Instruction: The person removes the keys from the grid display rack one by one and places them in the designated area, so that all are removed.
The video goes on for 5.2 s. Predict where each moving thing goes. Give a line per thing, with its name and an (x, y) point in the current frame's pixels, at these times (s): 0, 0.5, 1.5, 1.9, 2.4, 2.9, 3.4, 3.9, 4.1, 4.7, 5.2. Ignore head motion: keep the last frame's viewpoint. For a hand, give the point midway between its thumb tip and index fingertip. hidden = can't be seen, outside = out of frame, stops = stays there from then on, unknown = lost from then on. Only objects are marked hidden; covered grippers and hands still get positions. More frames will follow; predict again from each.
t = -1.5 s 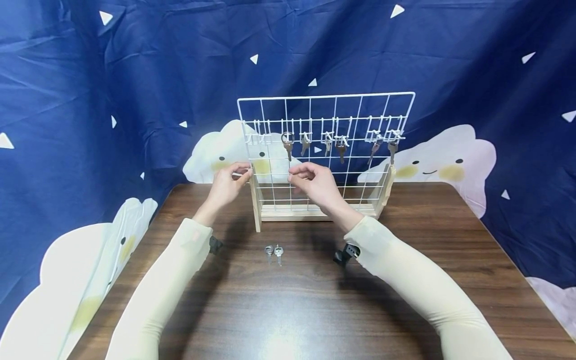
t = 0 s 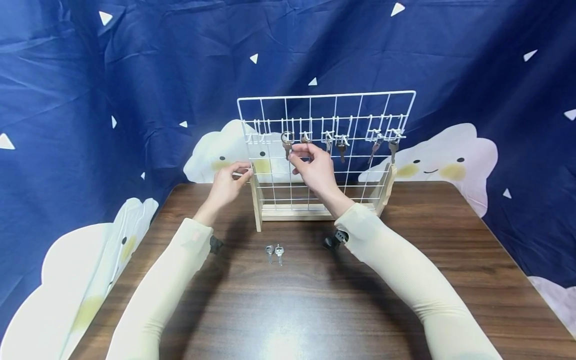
silver key on a ring: (287, 147) (288, 147) (286, 150) (288, 151) (289, 156) (287, 168) (287, 184) (288, 197) (288, 205) (289, 225) (291, 237)
right hand: (297, 152) (294, 151) (295, 152) (296, 153) (297, 157) (297, 166) (296, 181) (297, 197) (298, 204) (298, 224) (300, 236)

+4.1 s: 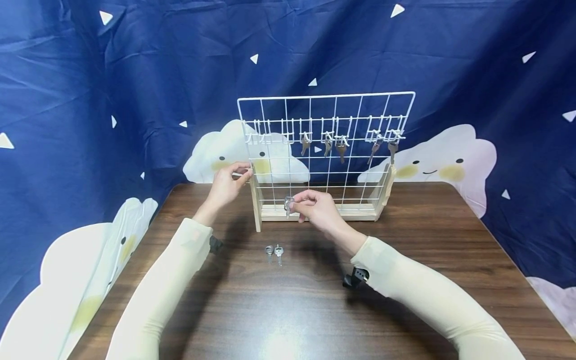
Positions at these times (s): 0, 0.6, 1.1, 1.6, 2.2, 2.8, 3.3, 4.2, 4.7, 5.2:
silver key on a ring: (288, 205) (289, 225) (291, 237) (291, 248) (292, 252) stops
right hand: (297, 204) (298, 224) (300, 236) (300, 246) (303, 252) (303, 253) (305, 247) (307, 233) (309, 220) (309, 207)

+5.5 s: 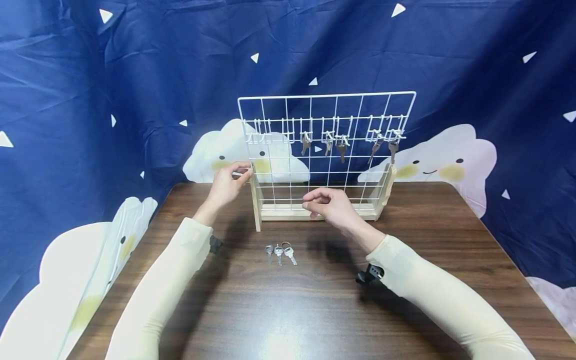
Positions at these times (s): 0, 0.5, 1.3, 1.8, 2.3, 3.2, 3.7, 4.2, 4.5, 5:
right hand: (309, 202) (307, 189) (309, 169) (312, 158) (315, 154) (312, 149) (311, 148) (312, 149) (312, 152) (315, 154)

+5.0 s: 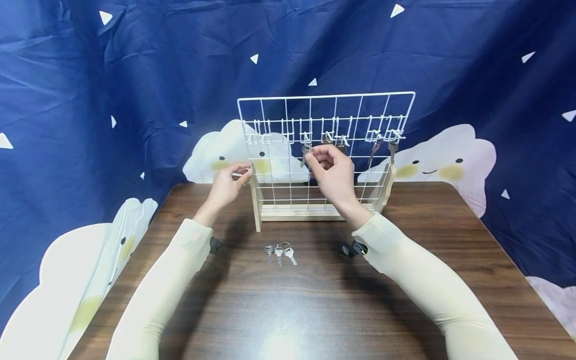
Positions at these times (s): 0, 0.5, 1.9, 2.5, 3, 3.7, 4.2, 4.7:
silver key on a ring: (305, 154) (306, 156) (308, 199) (308, 219) (307, 233) (307, 247) stops
right hand: (315, 155) (315, 158) (317, 198) (316, 219) (315, 232) (316, 246) stops

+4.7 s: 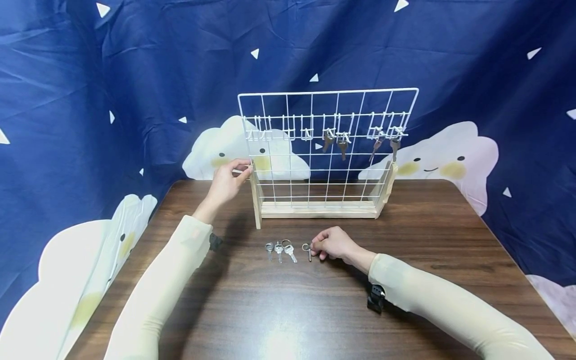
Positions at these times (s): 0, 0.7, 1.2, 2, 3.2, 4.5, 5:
right hand: (318, 247) (320, 246) (323, 239) (324, 218) (330, 179) (338, 149) (335, 147)

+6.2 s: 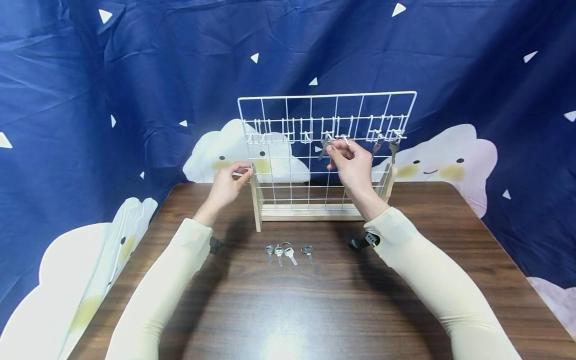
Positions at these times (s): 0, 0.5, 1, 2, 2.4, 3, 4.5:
silver key on a ring: (325, 147) (325, 151) (330, 153) (326, 182) (326, 194) (324, 207) (325, 241)
right hand: (334, 146) (334, 150) (338, 153) (336, 179) (336, 191) (334, 205) (334, 237)

